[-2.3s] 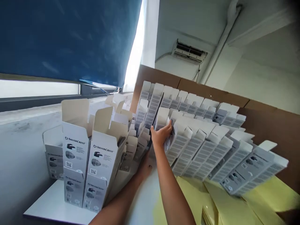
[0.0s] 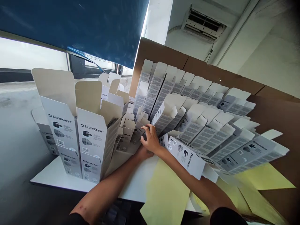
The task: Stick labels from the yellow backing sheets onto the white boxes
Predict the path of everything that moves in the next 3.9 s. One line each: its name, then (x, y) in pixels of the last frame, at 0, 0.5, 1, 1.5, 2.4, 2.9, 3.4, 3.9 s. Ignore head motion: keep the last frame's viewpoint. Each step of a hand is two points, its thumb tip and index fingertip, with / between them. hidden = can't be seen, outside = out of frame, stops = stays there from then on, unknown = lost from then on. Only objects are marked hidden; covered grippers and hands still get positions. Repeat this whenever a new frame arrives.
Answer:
white SilverCrest box with product picture: (187, 157) (193, 146) (171, 172) stops
left hand: (162, 141)/(160, 136) (158, 142)/(156, 138) (159, 135)/(159, 138) (160, 130)/(159, 122) (155, 138)/(154, 132) (153, 145)/(154, 134) (155, 142)/(154, 134) (154, 140)/(153, 135)
right hand: (143, 137)/(141, 129) (141, 137)/(141, 138) (142, 146)/(144, 148) (167, 154)/(166, 156) (160, 111)/(160, 108) (160, 107)/(158, 107) (158, 107)/(159, 106) (158, 110)/(159, 102)

